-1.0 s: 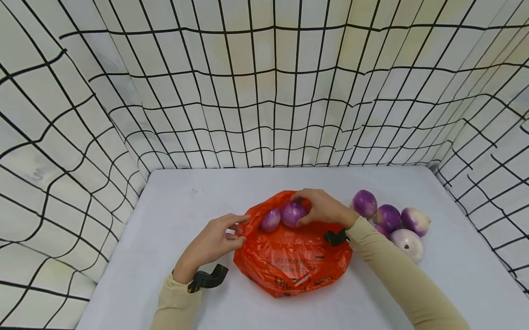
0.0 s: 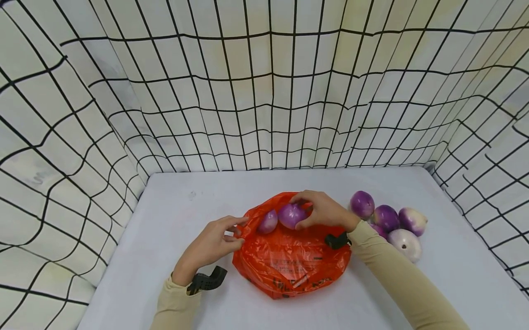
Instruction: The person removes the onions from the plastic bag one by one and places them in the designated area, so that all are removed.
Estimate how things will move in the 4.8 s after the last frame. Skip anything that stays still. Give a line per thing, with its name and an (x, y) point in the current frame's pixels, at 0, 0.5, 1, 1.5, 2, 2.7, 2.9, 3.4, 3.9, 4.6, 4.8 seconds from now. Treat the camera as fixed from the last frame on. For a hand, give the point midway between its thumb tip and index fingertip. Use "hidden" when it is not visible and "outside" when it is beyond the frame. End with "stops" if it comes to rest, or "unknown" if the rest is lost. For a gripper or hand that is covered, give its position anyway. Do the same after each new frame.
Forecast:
light purple onion: (291, 215) (297, 212) (311, 210) (329, 209) (351, 207) (384, 204) (395, 202) (421, 209) (444, 213) (450, 216) (449, 217)
right hand: (282, 215) (288, 211) (301, 208) (319, 206) (339, 205) (371, 201) (381, 199) (406, 208) (427, 212) (433, 215) (432, 217)

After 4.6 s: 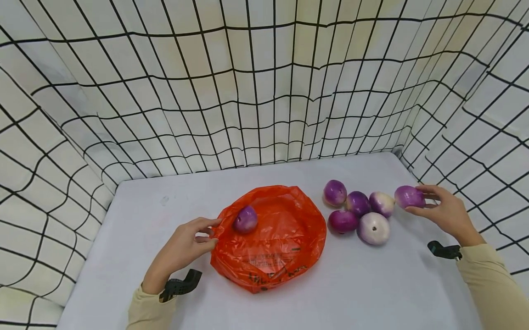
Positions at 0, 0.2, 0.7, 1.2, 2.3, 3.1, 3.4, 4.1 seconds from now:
light purple onion: (409, 198) (409, 199) (404, 204) stops
right hand: (399, 198) (398, 200) (393, 204) (400, 199) (365, 189) (326, 189) (310, 188) (268, 199)

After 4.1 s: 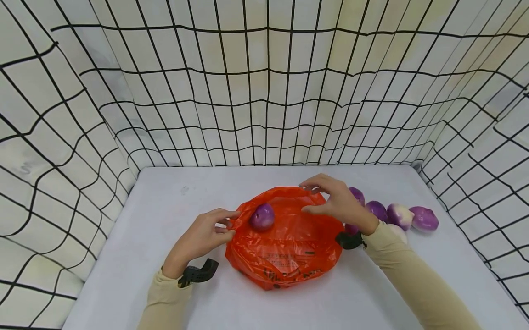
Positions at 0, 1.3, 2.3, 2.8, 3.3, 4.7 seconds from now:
deep purple onion: (262, 216) (262, 218) (260, 217) (263, 217) (270, 215) (307, 219)
right hand: (291, 199) (252, 217) (249, 217) (252, 217) (260, 216) (300, 219)

